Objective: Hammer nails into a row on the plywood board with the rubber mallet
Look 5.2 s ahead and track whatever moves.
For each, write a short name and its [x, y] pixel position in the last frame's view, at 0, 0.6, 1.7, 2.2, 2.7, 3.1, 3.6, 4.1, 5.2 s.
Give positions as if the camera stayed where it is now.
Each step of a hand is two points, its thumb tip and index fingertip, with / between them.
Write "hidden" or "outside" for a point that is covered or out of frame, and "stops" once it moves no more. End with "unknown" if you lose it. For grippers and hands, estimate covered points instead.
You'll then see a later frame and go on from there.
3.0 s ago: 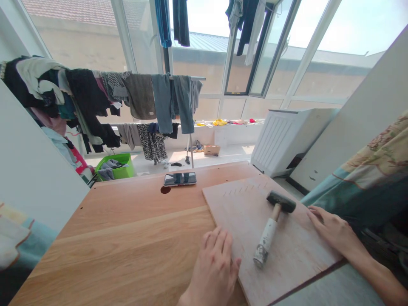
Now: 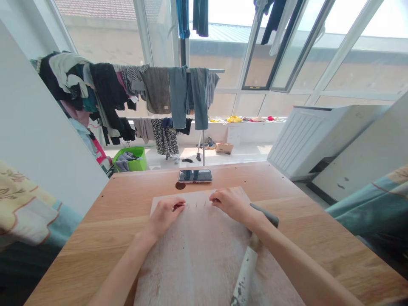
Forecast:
rubber mallet: [252, 248] [252, 248] [252, 248] [252, 248] [252, 248] [252, 248] [252, 248] [252, 248] [273, 236]
plywood board: [207, 247] [207, 247] [207, 247] [209, 248] [154, 257] [125, 263] [178, 255] [217, 252] [217, 248]
steel nail: hidden hidden hidden [214, 224] [214, 224] [214, 224] [214, 224] [214, 224] [233, 203]
left hand: [184, 208]/[187, 206] [188, 204]/[190, 202] [194, 231]/[203, 226] unknown
right hand: [210, 204]/[209, 198] [195, 204]/[195, 198] [213, 230]/[208, 226] [287, 266]/[283, 251] [220, 278]/[215, 258] [184, 291]/[179, 269] [244, 273]/[237, 259] [282, 262]/[276, 244] [274, 249]/[267, 233]

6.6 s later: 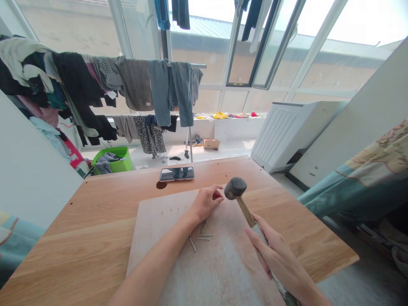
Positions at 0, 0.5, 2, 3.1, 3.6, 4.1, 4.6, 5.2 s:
rubber mallet: [250, 220] [246, 222] [252, 231] [251, 230] [234, 221] [246, 234] [247, 239] [247, 239]
steel nail: [204, 227] [204, 227] [209, 200] [209, 196] [210, 197] stops
steel nail: [203, 225] [203, 225] [203, 225] [203, 225] [203, 225] [203, 225] [204, 208] [199, 200]
left hand: [223, 200]/[226, 190] [222, 200]/[225, 193] [209, 202]/[216, 202] [212, 200]/[216, 192] [210, 201]/[217, 191] [207, 216]/[209, 209] [203, 211]/[209, 210] [203, 202]/[206, 202]
right hand: [246, 226]/[243, 215] [241, 226]/[240, 214] [250, 239]/[247, 228] [250, 238]/[249, 225] [232, 228]/[230, 216] [248, 249]/[244, 232] [250, 262]/[244, 245] [251, 262]/[245, 243]

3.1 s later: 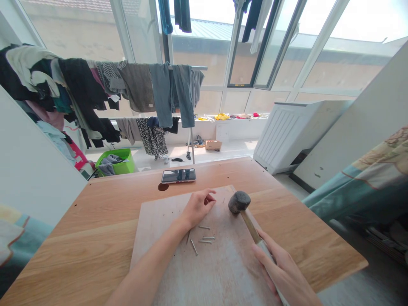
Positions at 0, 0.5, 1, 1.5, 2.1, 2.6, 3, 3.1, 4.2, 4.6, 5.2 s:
rubber mallet: [254, 233] [236, 223] [248, 237] [250, 242] [249, 242] [242, 232] [227, 226] [228, 225] [245, 244] [245, 244] [239, 240]
steel nail: [205, 227] [205, 227] [205, 227] [206, 210] [201, 202] stops
steel nail: [205, 242] [205, 242] [205, 242] [205, 242] [205, 242] [205, 242] [205, 242] [205, 242] [192, 214] [188, 204] [192, 204]
left hand: [213, 202]/[218, 194] [212, 203]/[219, 193] [208, 219]/[211, 211] [205, 214]/[210, 212] [204, 204]/[207, 204] [203, 205]/[206, 198] [202, 206]/[208, 199] [203, 206]/[208, 198] [209, 235]/[216, 239] [194, 204]/[198, 204] [194, 206]/[198, 199]
right hand: [253, 241]/[251, 228] [234, 231]/[232, 219] [250, 253]/[247, 235] [253, 265]/[247, 248] [254, 266]/[248, 246] [241, 245]/[240, 228] [226, 234]/[226, 221] [227, 233]/[226, 220] [249, 263]/[242, 244] [249, 262]/[244, 246] [241, 255]/[239, 239]

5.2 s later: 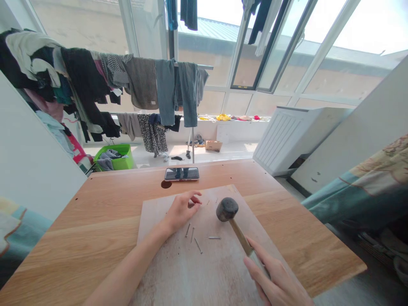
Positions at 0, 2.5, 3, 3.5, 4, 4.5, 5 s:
rubber mallet: [243, 241] [243, 244] [211, 226] [225, 239] [231, 244] stops
steel nail: [215, 238] [188, 204] [188, 204] [190, 207] stops
steel nail: [187, 230] [187, 230] [187, 230] [187, 230] [184, 229] [180, 227] [178, 223]
left hand: [198, 205]/[202, 198] [190, 207]/[193, 206] [187, 208]/[192, 204] [186, 219]/[186, 213] [183, 231]/[190, 230] [172, 232]/[179, 227] [173, 225]/[175, 223]
right hand: [246, 255]/[243, 239] [244, 261]/[241, 245] [208, 235]/[207, 221] [225, 253]/[224, 235] [239, 270]/[231, 246] [240, 267]/[232, 247] [239, 265]/[232, 246]

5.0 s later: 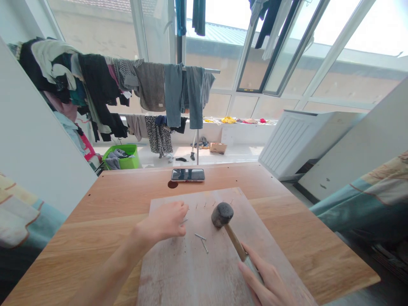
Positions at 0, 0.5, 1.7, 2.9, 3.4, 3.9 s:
rubber mallet: [237, 245] [238, 245] [216, 226] [239, 248] [235, 246] [231, 244]
steel nail: [185, 221] [186, 206] [188, 204] [189, 208] stops
steel nail: [200, 236] [200, 236] [200, 236] [200, 235] [175, 209] [180, 207]
left hand: [180, 223]/[182, 221] [181, 209]/[184, 211] [187, 209]/[192, 203] [191, 231]/[197, 235] [179, 210]/[182, 210] [179, 209]/[183, 209]
right hand: [245, 266]/[238, 247] [247, 278]/[238, 264] [213, 235]/[211, 222] [246, 268]/[240, 250] unknown

